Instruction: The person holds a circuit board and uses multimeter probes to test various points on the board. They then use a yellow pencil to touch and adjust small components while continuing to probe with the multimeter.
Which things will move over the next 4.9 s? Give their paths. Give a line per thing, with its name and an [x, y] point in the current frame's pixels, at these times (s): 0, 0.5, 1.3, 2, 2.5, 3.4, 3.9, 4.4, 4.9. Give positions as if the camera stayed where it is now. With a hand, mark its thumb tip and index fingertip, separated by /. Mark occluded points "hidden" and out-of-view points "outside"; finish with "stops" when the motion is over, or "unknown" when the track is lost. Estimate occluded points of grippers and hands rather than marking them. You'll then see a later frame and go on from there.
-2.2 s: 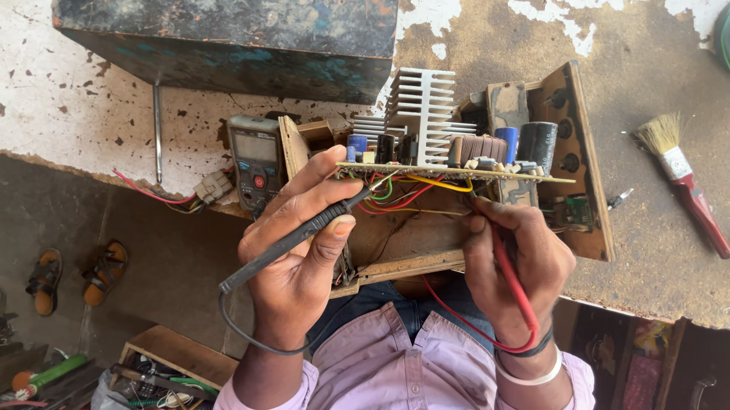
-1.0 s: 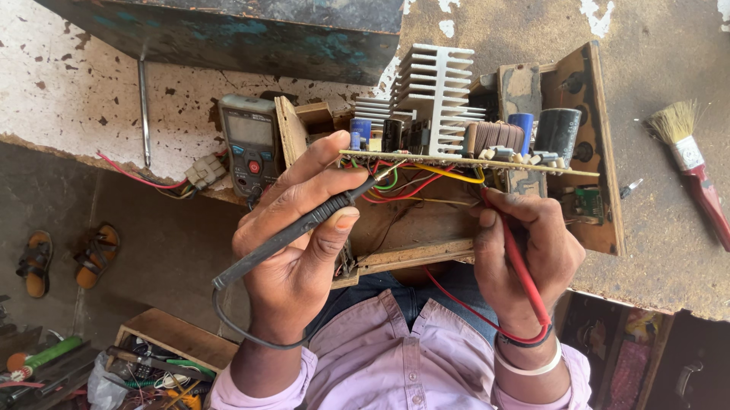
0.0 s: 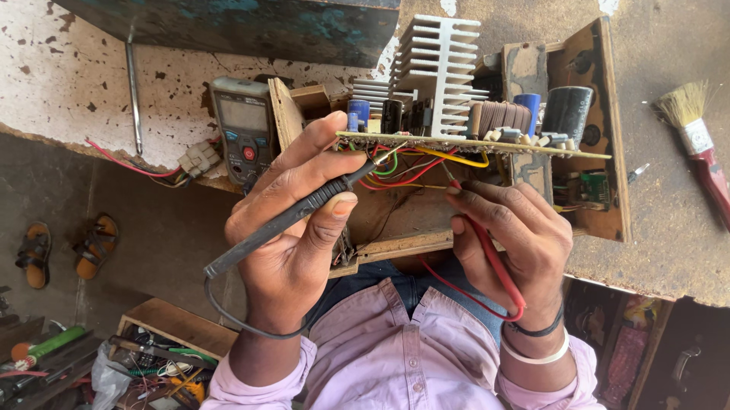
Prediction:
circuit board with heat sinks: [470, 128] [469, 132] [444, 138] [422, 140] [448, 136] [434, 144] [469, 139] [449, 146] [446, 147]
black multimeter probe: [290, 216] [291, 218] [293, 220] [295, 223] [283, 227] [291, 224] [289, 232] [277, 237] [276, 238]
red multimeter probe: [493, 255] [487, 248] [478, 244] [480, 244] [475, 243] [478, 251] [482, 257] [480, 267] [480, 267]
left hand: [358, 200]/[349, 165] [357, 203]/[348, 168] [344, 200]/[347, 169] [341, 210]/[346, 181] [342, 207]/[344, 174] [340, 204]/[342, 177] [349, 210]/[353, 175] [341, 213]/[336, 177] [340, 214]/[333, 176]
right hand: [455, 213]/[455, 193] [455, 212]/[463, 184] [456, 209]/[452, 179] [453, 213]/[461, 193] [455, 213]/[455, 187] [454, 212]/[452, 188] [467, 226]/[462, 194] [449, 234]/[449, 198] [450, 233]/[450, 197]

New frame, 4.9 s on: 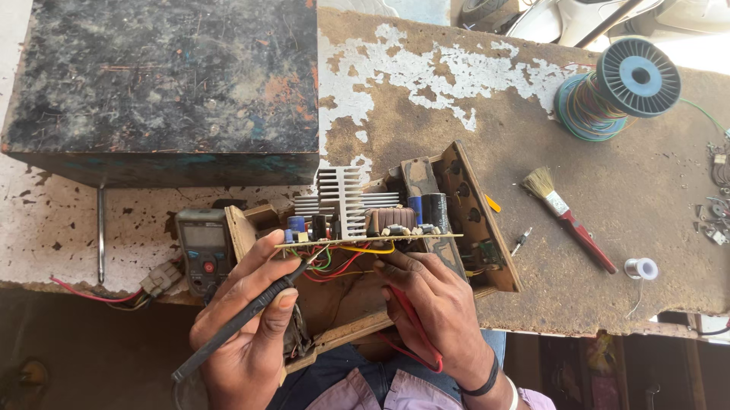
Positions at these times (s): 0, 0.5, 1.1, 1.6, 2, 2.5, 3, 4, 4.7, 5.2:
circuit board with heat sinks: [367, 228] [373, 227] [367, 225] [366, 221] [368, 218] [366, 220] [367, 218] [363, 220] [366, 220] [348, 225]
black multimeter probe: [242, 320] [246, 318] [246, 312] stops
red multimeter probe: [413, 317] [414, 316] [408, 311] [405, 302] [408, 301] [406, 304] [401, 303] [401, 302] [402, 303] [406, 299]
right hand: [387, 293]/[379, 264] [387, 292]/[380, 265] [384, 284]/[379, 262] [382, 278]/[377, 256] [383, 277]/[378, 255] [376, 284]/[372, 261] [375, 283]/[365, 258] [376, 281]/[367, 257] [376, 281]/[368, 255] [384, 278]/[374, 259]

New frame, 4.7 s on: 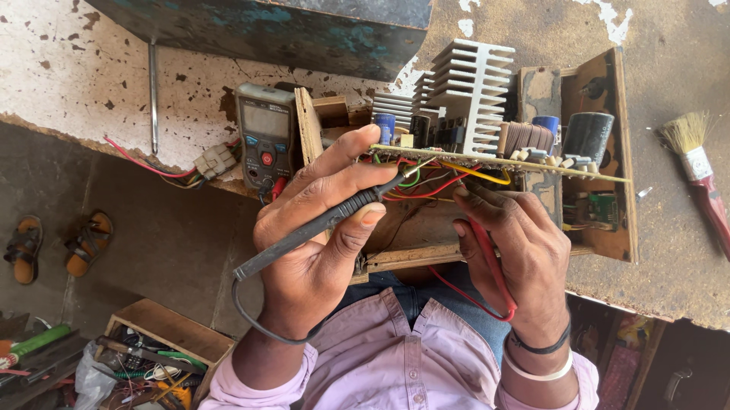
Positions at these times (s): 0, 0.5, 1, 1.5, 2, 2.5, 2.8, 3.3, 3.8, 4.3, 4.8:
circuit board with heat sinks: [497, 143] [481, 145] [456, 158] [494, 150] [486, 149] stops
red multimeter probe: [489, 255] [492, 251] [489, 252] [490, 259] [484, 263] [479, 267] [478, 266] [479, 268] [476, 266] [477, 270] [477, 253]
left hand: [384, 206]/[379, 175] [377, 205]/[381, 178] [377, 216]/[377, 186] [381, 212]/[380, 180] [375, 214]/[373, 174] stops
right hand: [457, 223]/[462, 191] [465, 221]/[464, 196] [460, 223]/[460, 192] [461, 227]/[459, 196] [454, 226]/[453, 197] [448, 223]/[448, 203] [444, 229]/[445, 200] [443, 240]/[444, 208] [437, 236]/[440, 203] [436, 241]/[441, 206] [454, 232]/[478, 199]

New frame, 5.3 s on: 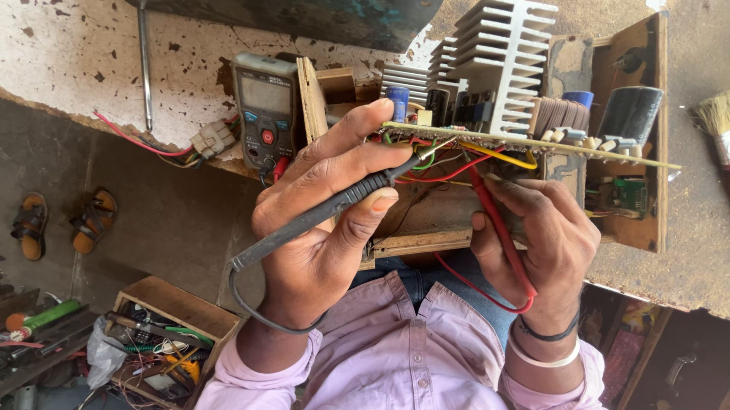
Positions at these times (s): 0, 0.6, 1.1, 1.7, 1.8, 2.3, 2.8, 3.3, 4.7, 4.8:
circuit board with heat sinks: [527, 123] [533, 119] [513, 141] [516, 133] [516, 133] [512, 128] [530, 125] stops
black multimeter probe: [324, 210] [325, 212] [322, 224] [323, 218] [321, 219] [312, 222] [321, 218] [321, 215] stops
red multimeter probe: [502, 231] [515, 231] [518, 236] [515, 234] [515, 233] [517, 242] [520, 237] [514, 240] [504, 233] [504, 232]
left hand: [396, 193]/[393, 149] [398, 191]/[400, 157] [389, 212]/[397, 168] [386, 209]/[398, 162] [386, 207]/[398, 159] [383, 203]/[387, 161] [396, 196]/[396, 154] stops
right hand: [476, 204]/[495, 180] [493, 206]/[504, 183] [496, 204]/[501, 182] [500, 204]/[501, 179] [498, 201]/[500, 178] [487, 205]/[497, 182] [491, 205]/[502, 178] [489, 211]/[498, 180] [478, 207]/[486, 172] [479, 207]/[486, 172]

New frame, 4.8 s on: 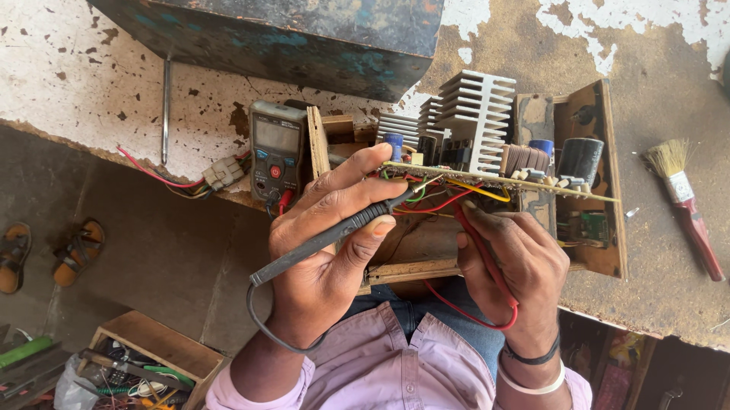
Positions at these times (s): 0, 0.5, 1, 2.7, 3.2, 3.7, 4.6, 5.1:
circuit board with heat sinks: [498, 164] [490, 162] [482, 172] [396, 142] [458, 155] [465, 159] [472, 167] [476, 171]
black multimeter probe: [331, 236] [334, 232] [333, 241] [322, 180] [301, 212] [305, 215] [309, 221] [314, 224]
red multimeter probe: [486, 256] [489, 252] [488, 257] [643, 253] [624, 256] [604, 259] stops
yellow tweezers: hidden hidden hidden [613, 162] [585, 177] [617, 323] [470, 283] [466, 250]
left hand: [395, 220]/[393, 188] [387, 215]/[389, 186] [385, 231]/[389, 204] [331, 186]/[326, 155] [354, 211]/[345, 170] [362, 211]/[350, 176] [364, 216]/[359, 183] [366, 221]/[364, 185]
right hand: [463, 235]/[469, 205] [470, 235]/[467, 208] [465, 243]/[469, 211] [675, 260]/[700, 228] [574, 165]/[582, 158] [662, 316]/[641, 312] [435, 247]/[445, 234] [432, 213]/[440, 210]

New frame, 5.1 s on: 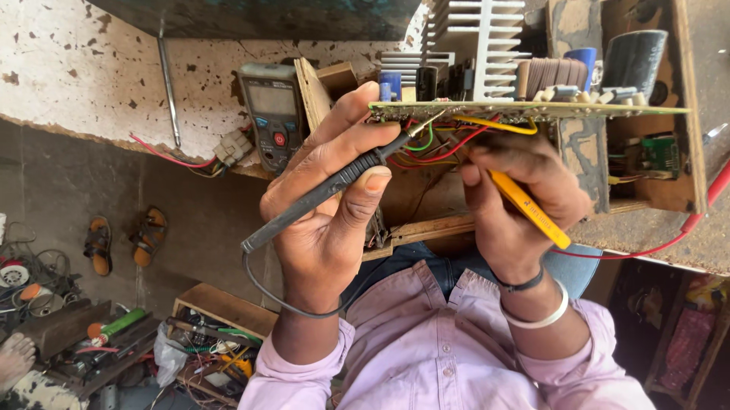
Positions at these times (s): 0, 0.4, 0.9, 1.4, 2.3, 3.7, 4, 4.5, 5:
yellow tweezers: [519, 199] [510, 182] [503, 180] [506, 182] [508, 185] [510, 180] [515, 178] [533, 196] [550, 251]
right hand: [473, 161]/[483, 156] [461, 149]/[482, 142] [457, 149]/[474, 142] [457, 150]/[474, 144] [456, 150]/[474, 142] [460, 147]/[475, 139] [471, 150]/[477, 140] [492, 185]/[489, 168] [522, 249]/[543, 208]

